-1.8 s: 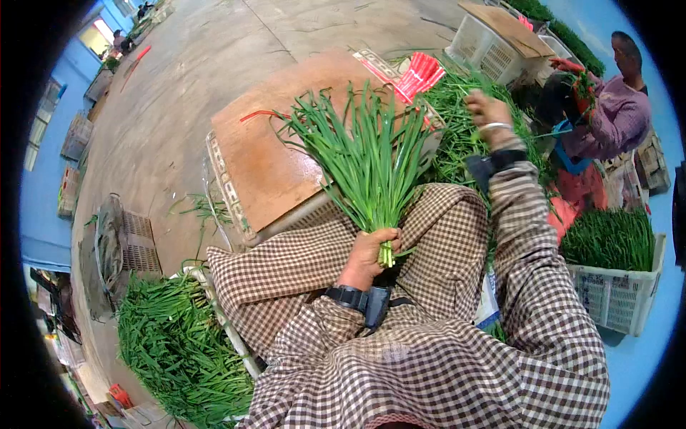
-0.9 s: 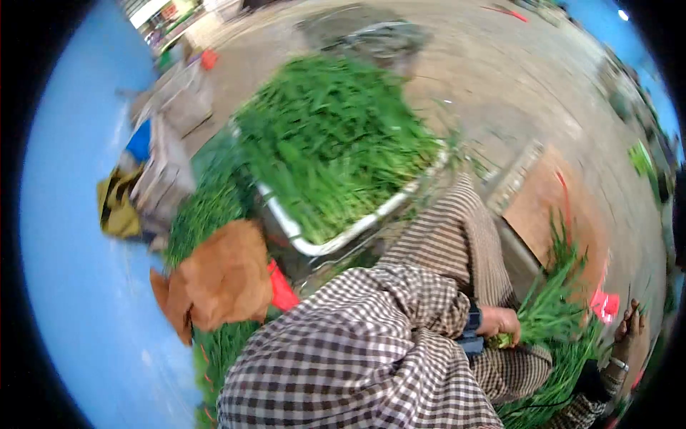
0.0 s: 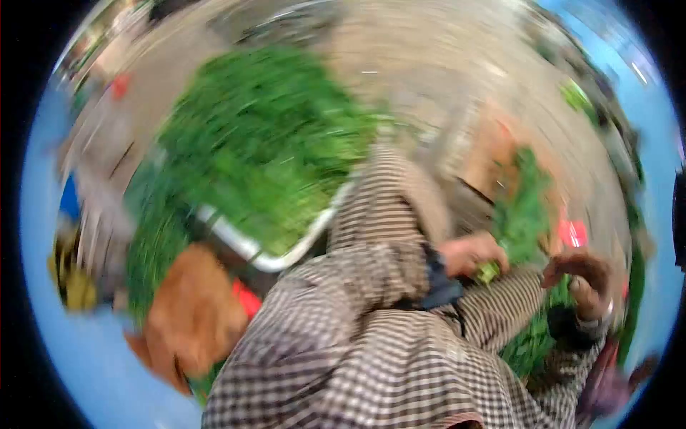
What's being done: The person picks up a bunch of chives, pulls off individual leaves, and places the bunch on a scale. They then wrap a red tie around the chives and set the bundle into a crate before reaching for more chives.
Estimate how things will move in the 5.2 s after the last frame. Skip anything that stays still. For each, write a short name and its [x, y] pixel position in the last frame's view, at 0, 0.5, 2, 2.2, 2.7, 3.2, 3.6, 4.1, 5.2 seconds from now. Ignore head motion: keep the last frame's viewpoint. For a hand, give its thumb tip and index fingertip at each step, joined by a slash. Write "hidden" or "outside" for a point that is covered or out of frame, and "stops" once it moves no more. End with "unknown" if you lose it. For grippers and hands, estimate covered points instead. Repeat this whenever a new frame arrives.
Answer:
bunch of green chives: [519, 223] [554, 215] [535, 270] [509, 278] [504, 291] [527, 283] [513, 280] stops
left hand: [483, 269]/[502, 266] [528, 263]/[533, 253] [551, 219]/[547, 279] [526, 248]/[513, 294] [491, 316]/[492, 309] [508, 309]/[510, 294] [498, 299]/[498, 291] [500, 301]/[499, 291] [492, 299]/[494, 292]
right hand: [571, 281]/[559, 253] [553, 260]/[539, 250] [556, 256]/[560, 250] [536, 273]/[539, 263] [527, 284]/[535, 263] [565, 303]/[564, 292] [546, 311]/[546, 305] [562, 322]/[558, 316] [564, 311]/[563, 307]

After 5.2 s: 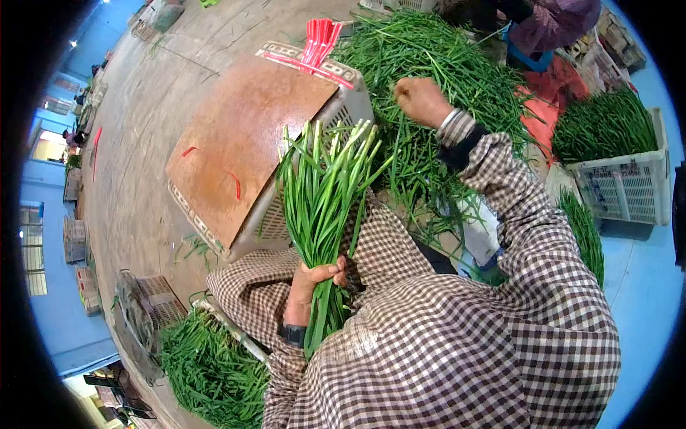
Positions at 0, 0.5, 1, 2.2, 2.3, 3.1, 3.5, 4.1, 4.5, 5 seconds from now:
right hand: [401, 92]/[396, 91] [361, 130]/[369, 127] [376, 98]/[382, 107] [375, 138]/[372, 131] [372, 137]/[370, 130] [359, 153]/[357, 147] [391, 106]/[388, 100] [360, 128]/[364, 120] [358, 110]/[357, 110] [366, 102]/[367, 100]

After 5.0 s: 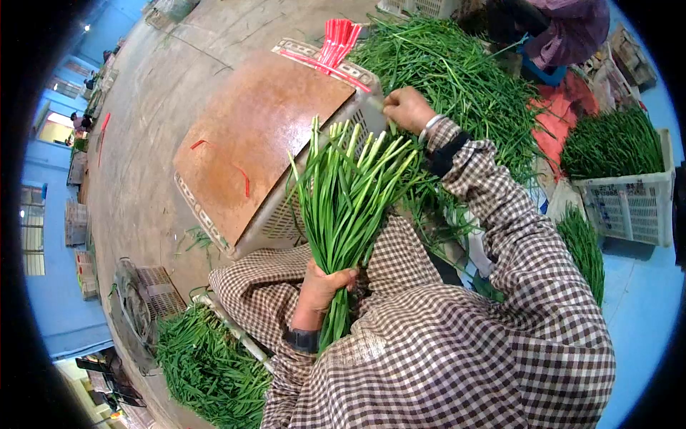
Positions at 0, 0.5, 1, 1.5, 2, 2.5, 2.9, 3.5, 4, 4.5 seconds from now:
bunch of green chives: [338, 228] [339, 228] [342, 230] [341, 229] [341, 228] [341, 230] [343, 229] [344, 231] [327, 213] [321, 218]
left hand: [355, 267]/[351, 254] [353, 268]/[350, 256] [354, 269]/[350, 255] [351, 270]/[350, 258] [353, 269]/[351, 259] [351, 269]/[349, 259] [352, 270]/[348, 257] [351, 272]/[346, 250] [306, 253]/[301, 200] [301, 251]/[310, 210]
right hand: [383, 108]/[384, 105] [363, 117]/[364, 118] [353, 141]/[360, 129] [370, 118]/[372, 108] [406, 85]/[414, 85] [355, 121]/[357, 117] [343, 146]/[359, 137] [396, 83]/[396, 79] [388, 105]/[369, 61] [389, 171]/[379, 167]

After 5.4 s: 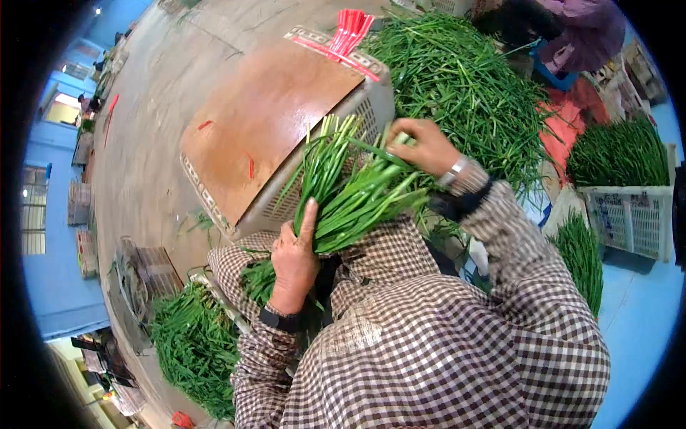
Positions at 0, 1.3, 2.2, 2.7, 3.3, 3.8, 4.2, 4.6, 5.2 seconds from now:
bunch of green chives: [330, 214] [341, 216] [338, 217] [329, 218] [329, 217] [329, 219] [327, 218] [333, 223] [342, 228]
left hand: [307, 237]/[312, 200] [308, 232]/[329, 201] [306, 231]/[320, 196] [304, 231]/[314, 198] [299, 229]/[308, 195] [305, 231]/[320, 200] [302, 230]/[312, 199] [307, 234]/[322, 205] [311, 236]/[333, 212]
right hand: [388, 149]/[392, 141] [448, 125]/[454, 118] [432, 109]/[437, 92] [415, 199]/[409, 190] [379, 155]/[372, 152] [432, 149]/[430, 144] [360, 153]/[353, 138] [377, 176]/[380, 170] [395, 185]/[391, 176]

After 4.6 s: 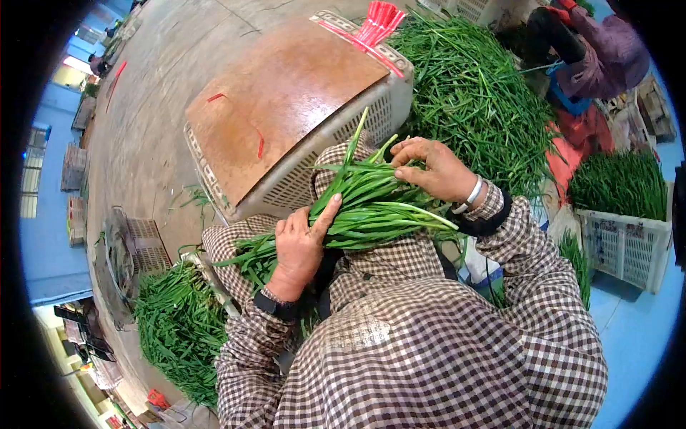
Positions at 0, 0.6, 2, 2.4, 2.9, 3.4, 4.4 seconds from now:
left hand: [316, 223]/[337, 194] [320, 225]/[348, 203] [320, 223]/[343, 199] [320, 225]/[343, 201] [319, 224]/[343, 199] [321, 225]/[344, 200] [323, 226]/[334, 192]
right hand: [398, 171]/[401, 166] [414, 183]/[410, 173] [418, 160]/[413, 151] [454, 127]/[456, 115] [400, 152]/[404, 158] [448, 104]/[459, 112] [395, 151]/[391, 129]

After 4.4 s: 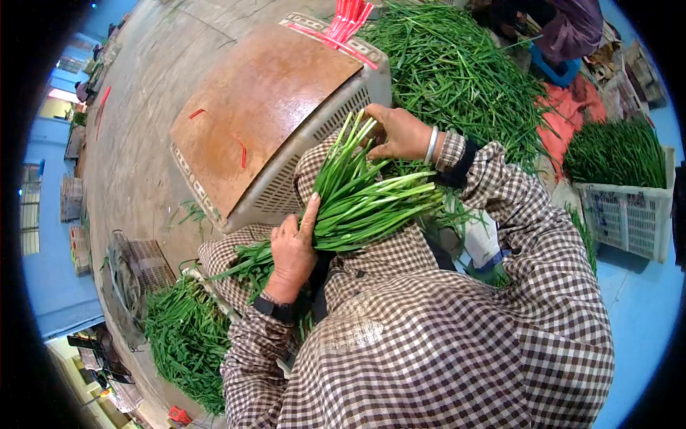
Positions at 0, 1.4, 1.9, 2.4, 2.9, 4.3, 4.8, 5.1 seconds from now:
left hand: [309, 228]/[315, 193] [306, 225]/[323, 201] [305, 225]/[322, 201] [308, 224]/[329, 201] [309, 226]/[327, 202] [301, 219]/[298, 187] stops
right hand: [372, 145]/[364, 123] [422, 170]/[418, 165] [392, 185]/[393, 180] [357, 164]/[359, 162] [401, 108]/[397, 112] [390, 200]/[396, 189] [399, 166]/[404, 163] [480, 102]/[481, 107]

